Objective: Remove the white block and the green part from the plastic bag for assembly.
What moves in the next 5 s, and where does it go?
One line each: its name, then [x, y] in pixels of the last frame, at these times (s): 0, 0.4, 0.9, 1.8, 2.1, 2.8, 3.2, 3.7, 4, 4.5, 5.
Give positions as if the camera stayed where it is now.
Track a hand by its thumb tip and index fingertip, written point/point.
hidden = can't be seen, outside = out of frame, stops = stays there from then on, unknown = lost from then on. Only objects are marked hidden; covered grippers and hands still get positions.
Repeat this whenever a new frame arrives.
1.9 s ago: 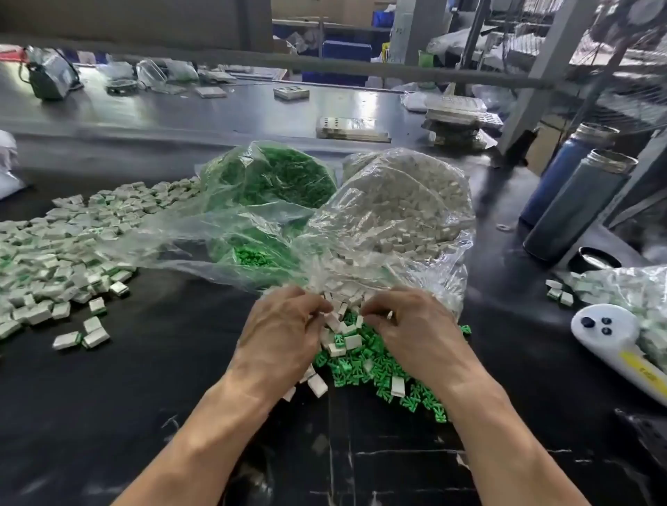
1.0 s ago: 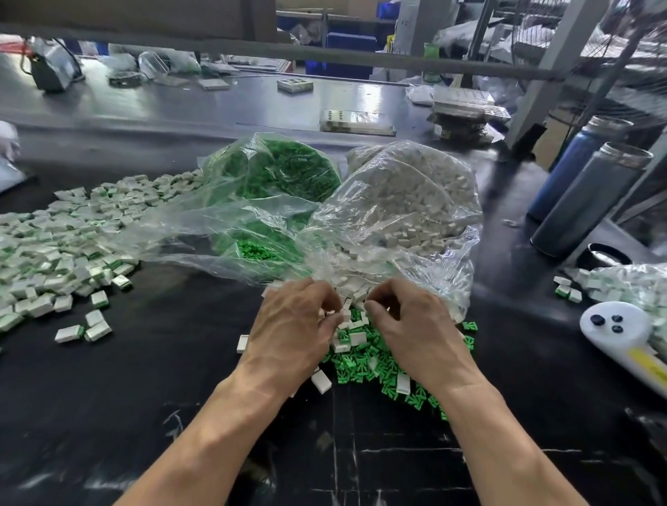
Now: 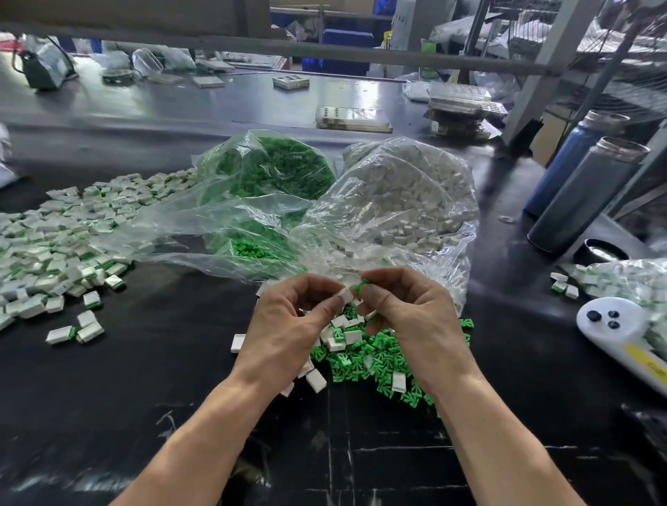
white block: [345, 295] [347, 298] [344, 301] [335, 301] [335, 299] [355, 303] [360, 307] [364, 305] [364, 304] [363, 301] [359, 299]
small green clip: [360, 287] [353, 294] [348, 293] [344, 288] [346, 290] [367, 300] [367, 305] [373, 302] [371, 301] [367, 299] [363, 297]
left hand: [347, 298]/[345, 291] [348, 300]/[348, 293] [345, 307]/[343, 301] [347, 305]/[344, 285] [345, 306]/[345, 284] [366, 312]/[363, 301] [365, 315]/[369, 305] [372, 315]/[375, 303] [368, 312]/[372, 304] [369, 309]/[374, 301] [366, 305]/[369, 299]
right hand: [361, 289]/[362, 280] [357, 290]/[355, 287] [352, 295]/[353, 294] [351, 295]/[345, 293] [350, 296]/[343, 289] [383, 262]/[345, 320] [376, 277]/[326, 293] [380, 273]/[335, 294] [378, 276]/[330, 286] [381, 279]/[329, 296] [377, 262]/[324, 299]

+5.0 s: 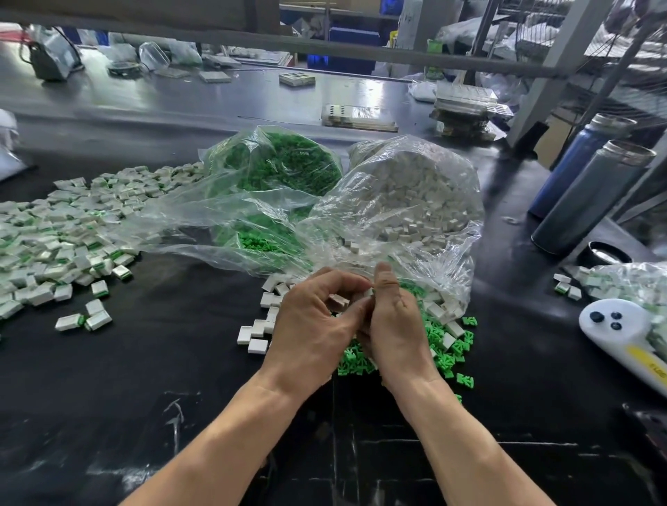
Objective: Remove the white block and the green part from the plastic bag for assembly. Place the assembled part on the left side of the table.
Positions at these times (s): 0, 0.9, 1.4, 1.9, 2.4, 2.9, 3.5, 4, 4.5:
white block: [368, 292] hidden hidden hidden [224, 290] stops
small green clip: [372, 290] hidden hidden hidden hidden [234, 290] stops
left hand: [373, 300]/[376, 293] [293, 289]/[294, 284] [233, 282]/[235, 269] [300, 296]/[292, 282] [311, 285]/[304, 276] [335, 301]/[335, 289] [343, 302]/[344, 293] [344, 303]/[347, 294] [349, 306]/[350, 293]
right hand: [384, 257]/[332, 293] [372, 288]/[368, 285] [372, 289]/[372, 295] [380, 301]/[377, 298] [360, 326]/[367, 323] [366, 314]/[367, 317] [362, 307]/[369, 313] [361, 314]/[363, 312] [360, 314]/[361, 311]

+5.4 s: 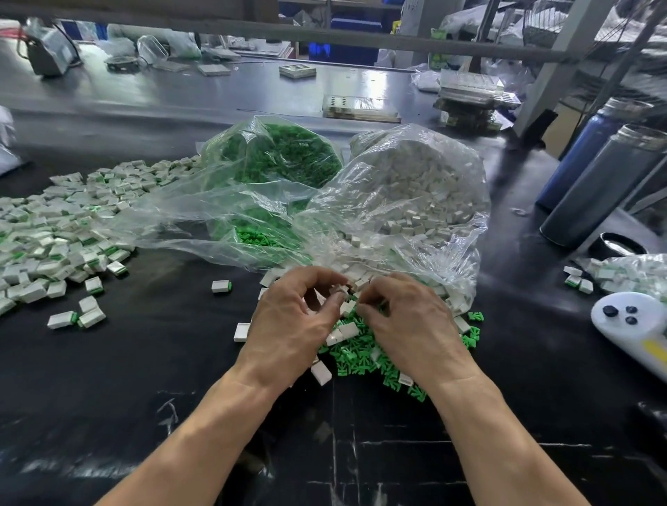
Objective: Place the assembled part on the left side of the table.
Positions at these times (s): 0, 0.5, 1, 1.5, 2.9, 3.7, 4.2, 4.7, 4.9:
white block: [340, 291] [340, 289] [331, 285] [333, 286] [336, 287] [340, 286] [342, 285] [368, 289] [372, 287]
small green clip: hidden hidden hidden hidden [345, 285] [342, 298] [350, 281] [373, 283] [379, 286]
left hand: [343, 294]/[347, 281] [341, 292]/[339, 284] [338, 292]/[341, 282] [341, 291]/[341, 281] [347, 294]/[347, 287] [342, 307]/[347, 293] [352, 290]/[354, 282] [373, 296]/[376, 279] [375, 296]/[377, 288]
right hand: [358, 301]/[358, 301] [341, 307]/[351, 298] [345, 306]/[356, 300] [356, 283]/[360, 286] [349, 290]/[349, 272] [353, 298]/[342, 291] [381, 254]/[357, 273] [379, 253]/[337, 292] [387, 251]/[337, 285]

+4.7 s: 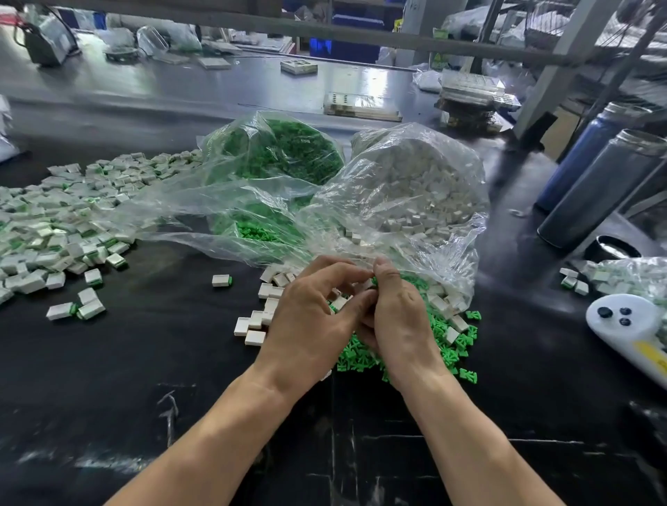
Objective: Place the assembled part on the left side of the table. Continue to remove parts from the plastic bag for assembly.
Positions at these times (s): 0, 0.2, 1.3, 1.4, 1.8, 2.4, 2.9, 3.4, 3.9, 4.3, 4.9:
white block: [369, 286] [373, 284] [373, 281] [373, 280] [359, 273] hidden hidden hidden hidden [235, 276] [235, 276]
white block: hidden hidden hidden hidden hidden hidden hidden hidden hidden [326, 275] [322, 260]
left hand: [373, 293]/[377, 277] [376, 293]/[378, 285] [377, 290]/[380, 287] [377, 289]/[381, 285] [367, 279]/[363, 274] [309, 280]/[307, 272] [237, 263]/[233, 252] [279, 266]/[270, 267] [317, 280]/[306, 273] [341, 287]/[334, 263] [324, 256]/[323, 249]
right hand: [381, 251]/[339, 288] [388, 249]/[339, 281] [386, 259]/[338, 265] [386, 259]/[339, 265] [389, 243]/[356, 294] [367, 270]/[363, 279] [365, 278]/[364, 291] [373, 298]/[371, 297] [352, 306]/[357, 301] [361, 276]/[364, 277] [359, 275]/[361, 274]

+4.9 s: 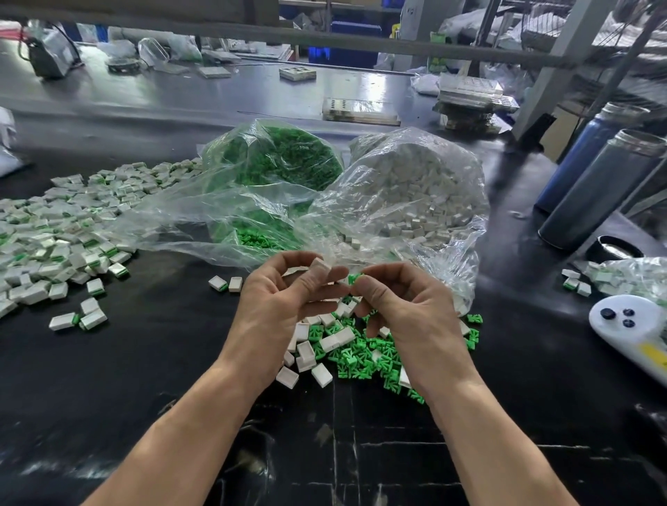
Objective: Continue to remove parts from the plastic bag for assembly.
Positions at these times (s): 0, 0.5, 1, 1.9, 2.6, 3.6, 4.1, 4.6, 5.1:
white block: [321, 266] [339, 281] [342, 284] [343, 288] [370, 293] [371, 292] [357, 286] hidden hidden
small green clip: [352, 279] [347, 277] [351, 282] [350, 288] [375, 293] [368, 286] [365, 283] hidden hidden
left hand: [323, 262]/[322, 256] [334, 267]/[337, 278] [349, 291]/[348, 295] [344, 296]/[345, 295] [376, 303]/[374, 289] [379, 299]/[382, 295] [364, 290]/[363, 287] [298, 277]/[294, 265] [240, 270]/[235, 261]
right hand: [358, 281]/[360, 280] [355, 282]/[356, 280] [355, 287]/[356, 284] [354, 293]/[350, 289] [382, 261]/[340, 299] [386, 271]/[342, 269] [388, 251]/[351, 307] [368, 275]/[366, 282] [371, 279]/[371, 290]

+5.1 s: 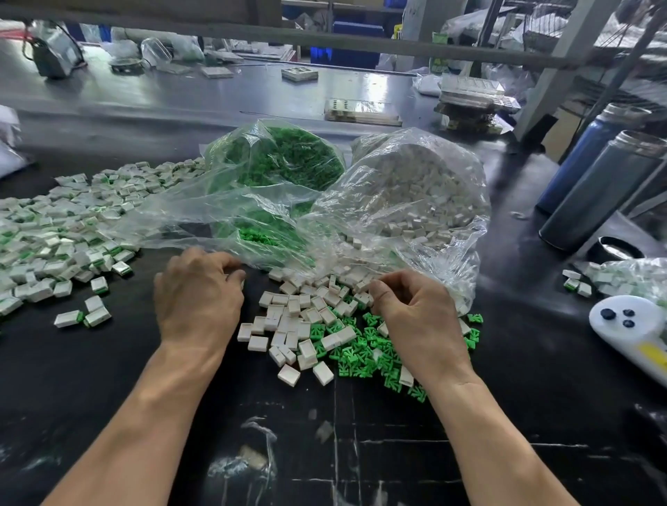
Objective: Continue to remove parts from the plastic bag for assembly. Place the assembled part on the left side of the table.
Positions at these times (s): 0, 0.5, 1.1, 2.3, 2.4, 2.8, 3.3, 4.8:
small green clip: hidden hidden hidden [357, 278] [358, 278] [353, 277] [350, 286] [344, 289]
left hand: [243, 269]/[237, 260] [264, 293]/[275, 283] [310, 280]/[310, 264] [338, 283]/[342, 268] [340, 283]/[345, 270] [343, 285]/[342, 271] [346, 291]/[343, 278] [332, 297]/[345, 278]
right hand: [372, 278]/[372, 289] [374, 308]/[372, 305] [359, 309]/[363, 300] [359, 286]/[354, 271] [357, 286]/[356, 270] [355, 286]/[356, 273] [352, 290]/[353, 281] [350, 292]/[347, 282]

